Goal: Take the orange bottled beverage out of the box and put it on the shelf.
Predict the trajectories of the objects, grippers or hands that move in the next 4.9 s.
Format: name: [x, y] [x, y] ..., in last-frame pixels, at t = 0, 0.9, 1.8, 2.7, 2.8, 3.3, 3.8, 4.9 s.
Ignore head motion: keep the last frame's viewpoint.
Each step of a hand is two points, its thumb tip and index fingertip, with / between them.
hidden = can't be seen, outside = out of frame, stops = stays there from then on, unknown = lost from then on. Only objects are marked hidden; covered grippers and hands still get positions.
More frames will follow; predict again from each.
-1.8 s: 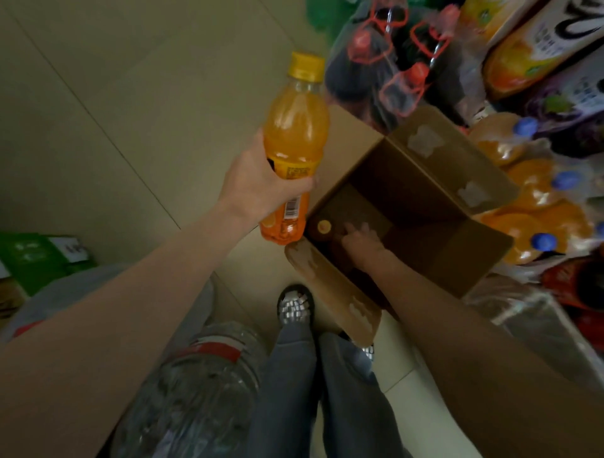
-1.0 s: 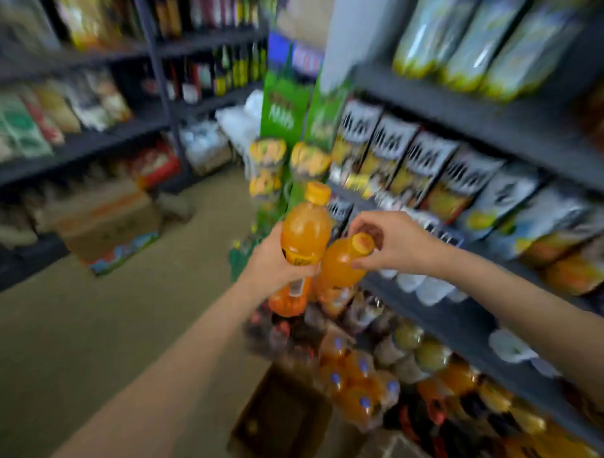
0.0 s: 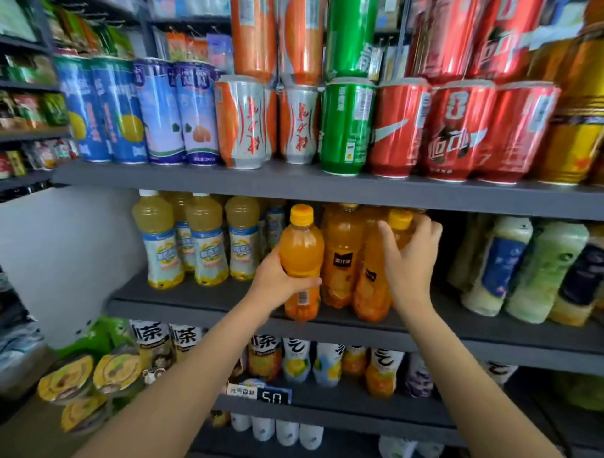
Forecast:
orange juice bottle with yellow cap: [301, 263] [303, 255] [305, 258] [342, 240] [342, 243] [339, 248] stops
orange juice bottle with yellow cap: [380, 267] [390, 258] [423, 250] [399, 257] [398, 255] [394, 260] stops
left hand: [322, 280]/[302, 246] [322, 259]/[292, 235] [329, 268]/[301, 240] [345, 273]/[350, 256] [336, 276]/[343, 260] [261, 368]/[267, 341] outside outside
right hand: [381, 222]/[403, 213] [362, 279]/[424, 258] [394, 268]/[444, 251] [380, 281]/[410, 265] [379, 281]/[411, 267] [341, 343]/[356, 324] outside outside

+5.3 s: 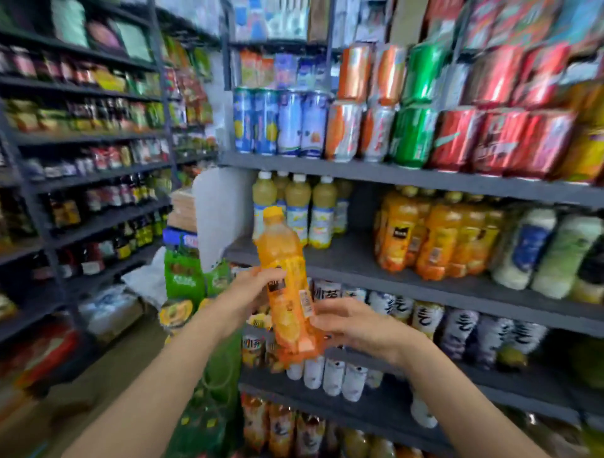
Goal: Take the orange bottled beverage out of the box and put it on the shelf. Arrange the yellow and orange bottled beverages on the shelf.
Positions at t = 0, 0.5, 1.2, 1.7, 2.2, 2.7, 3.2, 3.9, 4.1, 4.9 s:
orange juice bottle with yellow cap: [287, 288] [432, 236] [484, 240] [485, 238] [473, 246] stops
yellow drink bottle with white cap: [323, 212] [323, 212] [323, 212] [323, 212] [323, 212] [323, 212] [331, 216] [339, 220] [346, 216] [354, 216]
left hand: [290, 275]/[289, 278] [387, 236]/[392, 225] [405, 250]/[387, 235] [384, 248]/[375, 234] [303, 263]/[298, 252] [270, 228]/[260, 218] [303, 225]/[290, 212] [299, 223]/[290, 213] stops
right hand: [307, 322]/[296, 318] [403, 258]/[430, 239] [456, 261]/[492, 256] [457, 262]/[499, 253] [364, 271]/[378, 253] [319, 238]/[336, 229] [322, 229]/[337, 226] [329, 233]/[344, 232] [336, 227]/[351, 227] [319, 221]/[334, 219]

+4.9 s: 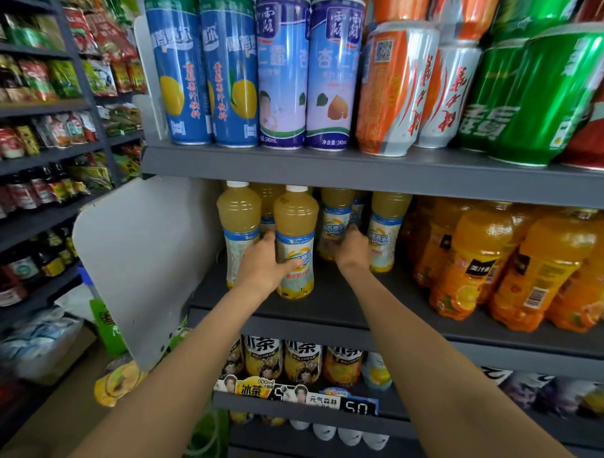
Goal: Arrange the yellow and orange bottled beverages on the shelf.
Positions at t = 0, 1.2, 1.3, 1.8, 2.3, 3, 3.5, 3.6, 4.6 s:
yellow drink bottle with white cap: [240, 231] [240, 231] [240, 231] [240, 231] [240, 231] [245, 235] [238, 236] [238, 235] [255, 236]
yellow drink bottle with white cap: [295, 243] [272, 254] [272, 253] [275, 250] [308, 237] [311, 234] [313, 234] stops
yellow drink bottle with white cap: hidden [302, 214] [309, 221] [312, 223] hidden hidden hidden hidden hidden
yellow drink bottle with white cap: [268, 212] [268, 212] [268, 212] [268, 212] [268, 212] [268, 212] [269, 226] [269, 225] [280, 223]
left hand: [300, 260]/[283, 237] [278, 282]/[269, 254] [276, 282]/[269, 254] [278, 277]/[270, 247] [309, 250]/[298, 233] [257, 268]/[237, 242] [246, 262]/[225, 248] [242, 262]/[225, 246] [254, 260]/[245, 239]
right hand: [325, 239]/[344, 231] [294, 234]/[309, 224] [296, 239]/[311, 228] [295, 242]/[315, 242] [374, 250]/[383, 240] [296, 253]/[324, 239] [264, 262]/[276, 242] [269, 257]/[279, 239] [298, 254]/[327, 241]

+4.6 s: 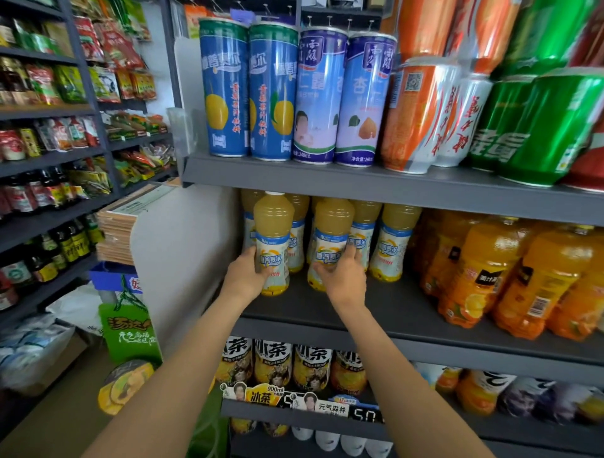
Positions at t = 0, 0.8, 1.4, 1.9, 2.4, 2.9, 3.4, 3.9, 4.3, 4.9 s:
yellow drink bottle with white cap: [273, 244] [251, 239] [251, 233] [249, 233] [249, 233] [248, 234] [251, 233] [253, 238] stops
yellow drink bottle with white cap: [330, 243] [293, 244] [289, 238] [288, 240] [286, 238] [285, 238] [288, 239] [294, 238] stops
yellow drink bottle with white cap: [361, 234] [361, 234] [361, 234] [361, 234] [361, 234] [361, 234] [361, 234] [360, 233] [348, 244] [337, 244]
left hand: [273, 267]/[263, 246] [252, 281]/[235, 260] [258, 276]/[237, 262] [253, 274]/[233, 258] [247, 271]/[231, 254] [254, 276]/[233, 254] [272, 284]/[253, 256] [295, 270]/[281, 254] [293, 272]/[280, 255] [324, 279]/[313, 256]
right hand: [314, 262]/[341, 250] [281, 274]/[304, 252] [275, 272]/[308, 251] [273, 272]/[306, 253] [273, 268]/[303, 252] [272, 276]/[300, 257] [284, 273]/[311, 260] [349, 247]/[371, 244] [332, 265]/[355, 264] [386, 249]/[412, 242]

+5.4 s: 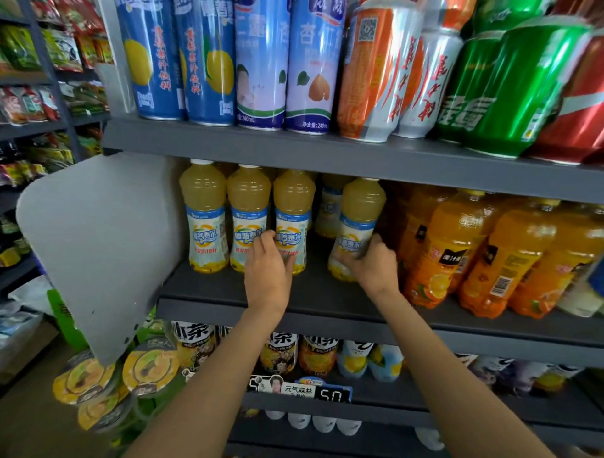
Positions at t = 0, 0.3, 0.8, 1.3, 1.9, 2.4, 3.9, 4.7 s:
yellow drink bottle with white cap: [356, 229] [313, 236] [275, 237] [277, 235] [308, 238] [332, 233] [333, 233] [333, 226]
left hand: [293, 251]/[273, 232] [332, 253]/[302, 230] [293, 248]/[265, 221] [293, 248]/[264, 222] [323, 263]/[290, 237] [291, 251]/[274, 229] [262, 249]/[230, 234] [334, 266]/[334, 242]
right hand: [337, 253]/[363, 243] [302, 272]/[322, 259] [322, 219]/[343, 213] [314, 237]/[336, 228] [326, 275]/[321, 251] [323, 268]/[337, 243] [314, 257]/[342, 244] [422, 240]/[467, 220]

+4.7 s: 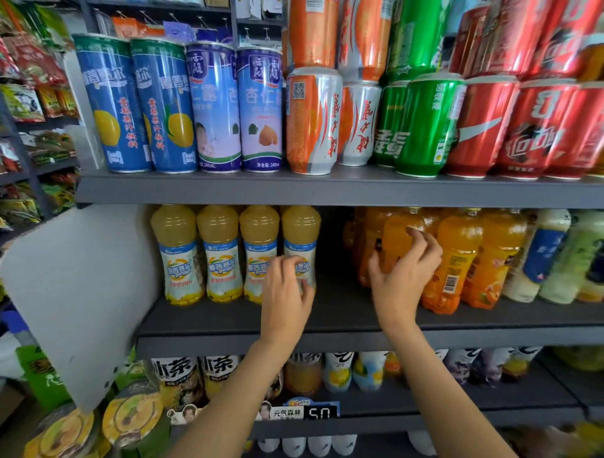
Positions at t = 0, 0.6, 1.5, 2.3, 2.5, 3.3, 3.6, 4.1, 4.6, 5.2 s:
orange juice bottle with yellow cap: [404, 253] [335, 258] [321, 266] [320, 265] [321, 264] [371, 252] [385, 253] [391, 254] stops
orange juice bottle with yellow cap: [452, 261] [452, 261] [452, 261] [452, 261] [452, 261] [449, 254] [449, 253] [445, 262] [361, 269] [358, 266]
orange juice bottle with yellow cap: hidden [384, 246] [354, 243] hidden hidden hidden hidden hidden hidden hidden
orange juice bottle with yellow cap: hidden [415, 250] [415, 250] [415, 250] [415, 250] [415, 250] [415, 250] [415, 250] [415, 250] [432, 254]
left hand: [303, 285]/[300, 263] [351, 278]/[325, 254] [335, 288]/[307, 262] [334, 289]/[308, 265] [334, 289]/[309, 266] [374, 274]/[356, 247] [389, 277]/[366, 251] [395, 291]/[373, 269] [388, 276]/[351, 253] [383, 268]/[347, 248]
right hand: [376, 251]/[409, 230] [329, 288]/[346, 264] [340, 261]/[366, 252] [364, 261]/[385, 250] [370, 262]/[387, 246] [421, 277]/[456, 270] [421, 275]/[455, 269] [423, 292]/[452, 274] [419, 279]/[425, 261] [416, 274]/[438, 256]

